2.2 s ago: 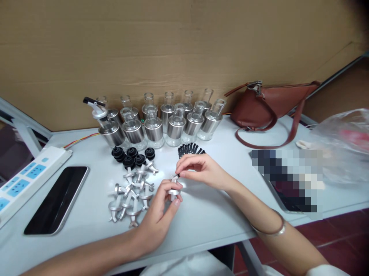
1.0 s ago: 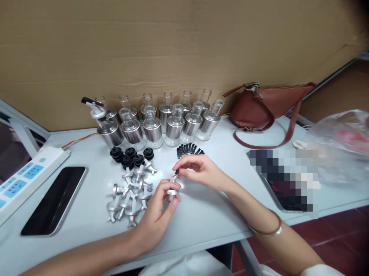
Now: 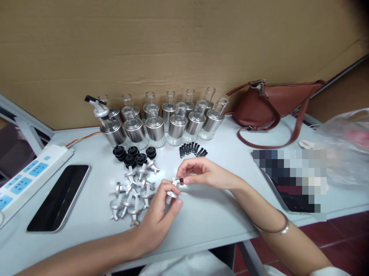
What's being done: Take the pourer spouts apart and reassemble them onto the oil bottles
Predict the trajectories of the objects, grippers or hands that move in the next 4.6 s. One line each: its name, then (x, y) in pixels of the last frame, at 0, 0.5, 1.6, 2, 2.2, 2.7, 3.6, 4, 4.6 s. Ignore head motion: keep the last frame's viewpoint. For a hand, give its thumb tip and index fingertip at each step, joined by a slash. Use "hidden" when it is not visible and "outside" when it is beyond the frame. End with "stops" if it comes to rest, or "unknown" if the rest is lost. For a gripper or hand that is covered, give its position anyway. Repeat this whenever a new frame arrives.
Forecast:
silver pourer spout body: (174, 191) (175, 195) (172, 194) (172, 190) (172, 189) (170, 186) (171, 186) (172, 187) (177, 179)
left hand: (177, 199)/(179, 196) (179, 201)/(180, 202) (176, 199)/(179, 199) (174, 196)/(181, 195) (174, 194)/(179, 199) (172, 192)/(177, 196) (172, 193)/(179, 195) (172, 194)/(180, 195) (171, 182)/(172, 174)
right hand: (181, 184)/(178, 179) (185, 191)/(170, 187) (182, 182)/(181, 176) (176, 180)/(184, 188) (175, 180)/(186, 190) (176, 177)/(184, 187) (176, 174)/(183, 185) (176, 174)/(186, 185) (176, 171)/(183, 181)

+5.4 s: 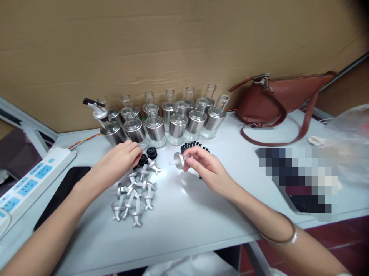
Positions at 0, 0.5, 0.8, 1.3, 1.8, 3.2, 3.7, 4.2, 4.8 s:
silver pourer spout body: (179, 161) (176, 165) (175, 168) (177, 168) (177, 172) (177, 182) (175, 185) (175, 185) (179, 181)
black ribbed rubber stopper: hidden (154, 160) (162, 167) (167, 169) (167, 173) (167, 182) (168, 187) (168, 187) (170, 181)
left hand: (139, 154)/(137, 163) (145, 157)/(143, 161) (154, 165)/(152, 168) (162, 172)/(165, 167) (165, 179)/(165, 171) (170, 188)/(164, 183) (167, 187)/(171, 194) (167, 189)/(170, 192) (167, 186)/(174, 179)
right hand: (184, 158)/(183, 160) (181, 167)/(182, 167) (180, 171)/(179, 169) (181, 172)/(181, 169) (179, 174)/(179, 171) (185, 181)/(177, 184) (179, 189)/(171, 190) (178, 186)/(173, 190) (177, 182)/(174, 186)

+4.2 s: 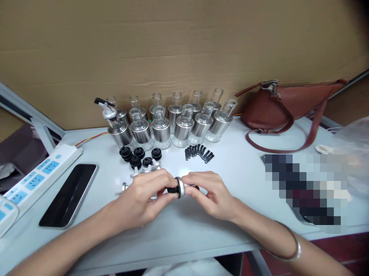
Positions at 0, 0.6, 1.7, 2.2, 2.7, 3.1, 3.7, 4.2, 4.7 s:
silver pourer spout body: (182, 187) (185, 183) (201, 154) (194, 154) (190, 169) (176, 210) (181, 215) (179, 212) (179, 202)
small black spout cap: hidden hidden hidden hidden hidden hidden (178, 195) (177, 193) (175, 187)
black ribbed rubber stopper: (174, 189) (176, 183) (190, 155) (186, 156) (181, 171) (171, 217) (179, 224) (175, 222) (177, 212)
black spout lever: hidden hidden hidden hidden hidden hidden (217, 155) (217, 158) (191, 182)
left hand: (174, 190)/(177, 194) (174, 188)/(181, 181) (97, 108)/(84, 93) (122, 118)/(118, 113) (100, 134)/(89, 126) (182, 223)/(178, 204) (192, 232)/(189, 220) (191, 229)/(187, 218) (183, 217)/(177, 197)
right hand: (184, 188)/(179, 192) (184, 184)/(179, 188) (208, 154)/(205, 151) (200, 154)/(200, 150) (193, 167)/(193, 166) (179, 206)/(176, 209) (216, 153)/(219, 157) (216, 157)/(217, 158) (190, 175)/(195, 176)

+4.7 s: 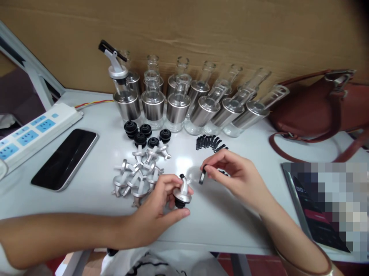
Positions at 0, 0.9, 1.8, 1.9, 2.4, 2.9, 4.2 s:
silver pourer spout body: (183, 192) (187, 200) (181, 188) (182, 189) (183, 191) stops
small black spout cap: (182, 176) (188, 181) (179, 170) (179, 171) (180, 172) (179, 172) (182, 173)
black spout lever: (203, 176) (193, 183) (187, 174) (188, 175) (188, 177) (190, 180) (191, 177)
left hand: (185, 209)/(182, 187) (190, 223)/(180, 199) (189, 208)/(181, 169) (189, 210)/(180, 171) (189, 213)/(181, 169) (188, 209)/(182, 170) (188, 213)/(182, 172)
right hand: (204, 167)/(208, 169) (192, 184)/(188, 179) (187, 198)/(180, 171) (187, 203)/(180, 172) (186, 204)/(181, 176) (187, 200)/(187, 181) (195, 185)/(194, 184)

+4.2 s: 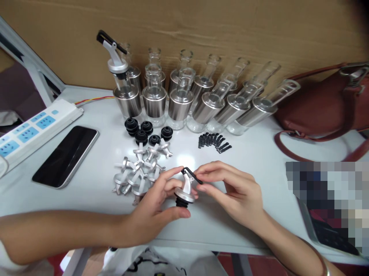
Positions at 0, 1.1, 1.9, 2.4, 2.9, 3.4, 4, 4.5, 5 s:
silver pourer spout body: (185, 192) (182, 191) (183, 189) (187, 196) (186, 200) (189, 201) (191, 203) (191, 202) (191, 200)
small black spout cap: (184, 172) (177, 172) (176, 171) (180, 175) (181, 178) (180, 181) (187, 183) (195, 186) (195, 179)
black ribbed rubber stopper: (182, 202) (181, 204) (184, 202) (186, 210) (185, 215) (190, 218) (189, 216) (185, 213) (186, 209)
black spout lever: (194, 176) (186, 178) (185, 175) (190, 181) (192, 184) (190, 184) (195, 186) (198, 188) (200, 182)
left hand: (190, 212)/(184, 171) (190, 216)/(178, 171) (187, 207)/(176, 170) (188, 219)/(182, 172) (186, 226)/(186, 172) (189, 226)/(185, 185) (184, 219)/(185, 180) (181, 214)/(197, 183) (188, 217)/(193, 177)
right hand: (197, 185)/(197, 184) (192, 197)/(190, 188) (192, 193)/(191, 186) (197, 188)/(190, 179) (193, 193)/(178, 174) (198, 192)/(181, 178) (194, 196)/(192, 192) (197, 192)/(192, 190) (203, 189)/(200, 197)

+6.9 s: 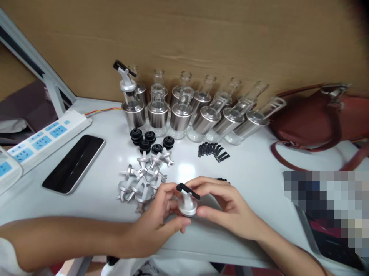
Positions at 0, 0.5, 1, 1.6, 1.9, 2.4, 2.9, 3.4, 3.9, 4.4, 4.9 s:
silver pourer spout body: (187, 205) (221, 165) (227, 166) (255, 163) (252, 166) (236, 173) (227, 178) (227, 187) (247, 197) hidden (161, 56)
small black spout cap: (179, 188) (206, 152) (211, 153) hidden hidden hidden hidden hidden hidden hidden (151, 35)
black ribbed rubber stopper: (186, 215) (230, 174) (230, 176) (251, 174) (246, 178) (226, 183) (225, 193) (222, 198) (243, 218) hidden (160, 73)
black spout lever: (190, 192) (214, 153) (219, 152) (262, 144) (262, 149) (251, 162) (234, 162) (238, 170) (266, 179) hidden (162, 38)
glass oil bottle with steel sleeve: (157, 114) (157, 114) (158, 114) (201, 167) (208, 240) (204, 241) (194, 241) (190, 240) (206, 256) (162, 94) (159, 106)
left hand: (188, 218)/(184, 196) (163, 170)/(164, 155) (154, 95)/(162, 94) unknown
right hand: (195, 213)/(192, 206) (239, 160)/(220, 161) (234, 177)/(222, 162) (245, 177)/(255, 164) (254, 193)/(261, 158) (226, 228)/(241, 167) (223, 207)/(224, 175) (219, 203)/(229, 187) (259, 214)/(272, 172) (269, 182)/(261, 161) (261, 179)/(245, 168)

